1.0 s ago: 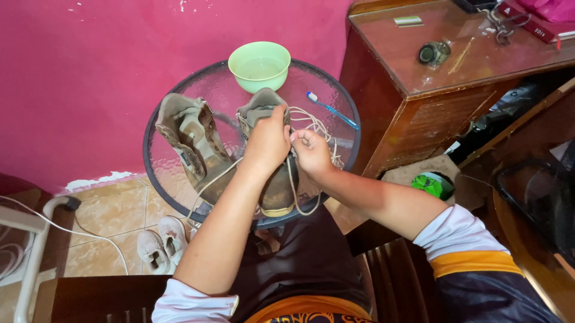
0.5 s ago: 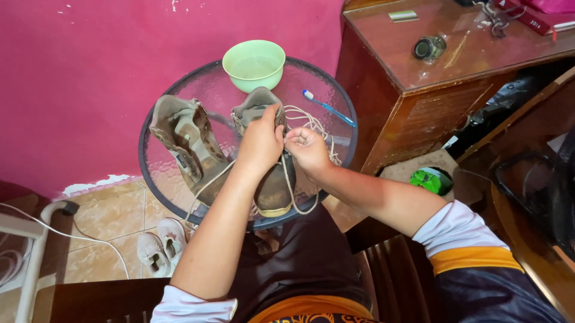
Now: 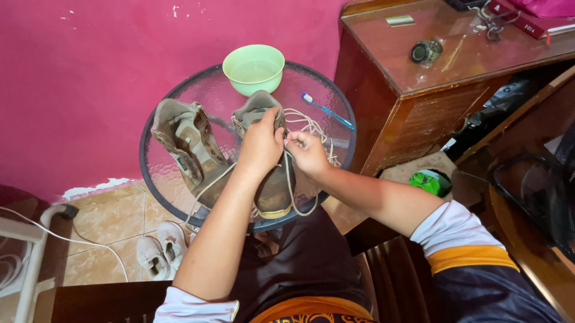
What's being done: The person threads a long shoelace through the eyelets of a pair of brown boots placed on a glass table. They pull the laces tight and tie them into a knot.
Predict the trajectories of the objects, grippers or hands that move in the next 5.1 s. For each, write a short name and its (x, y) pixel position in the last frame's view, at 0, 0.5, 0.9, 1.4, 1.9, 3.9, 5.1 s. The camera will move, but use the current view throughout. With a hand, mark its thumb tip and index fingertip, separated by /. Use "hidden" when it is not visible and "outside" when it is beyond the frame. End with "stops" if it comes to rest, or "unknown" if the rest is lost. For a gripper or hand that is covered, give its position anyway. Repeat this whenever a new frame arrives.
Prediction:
long beige shoelace: (288, 170) (290, 170) (291, 169) (290, 168) (289, 169) hidden (287, 139)
left hand: (281, 129)/(278, 109) (280, 130)/(276, 108) (280, 129)/(275, 108) (278, 129)/(274, 108) (277, 129)/(274, 108) (274, 133)/(270, 114) (280, 142)/(282, 126)

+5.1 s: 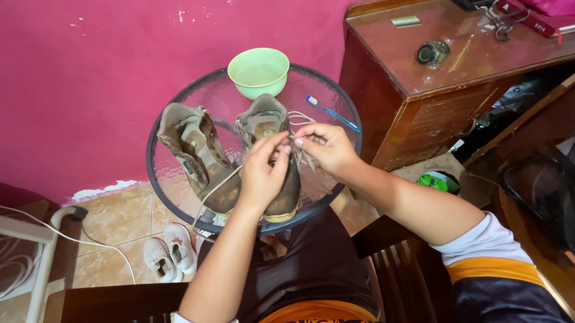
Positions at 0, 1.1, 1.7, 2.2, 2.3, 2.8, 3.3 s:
long beige shoelace: (292, 144) (282, 169) (282, 165) stops
left hand: (286, 147)/(287, 131) (220, 143)/(229, 136) (272, 128)/(272, 129) (280, 127)/(286, 125) (281, 127)/(286, 124) (276, 128)/(281, 115) (275, 138)/(290, 118)
right hand: (296, 141)/(294, 135) (301, 142)/(297, 136) (299, 144)/(294, 135) (296, 135)/(291, 125) (296, 135)/(290, 124) (288, 130)/(283, 125) (294, 127)/(293, 126)

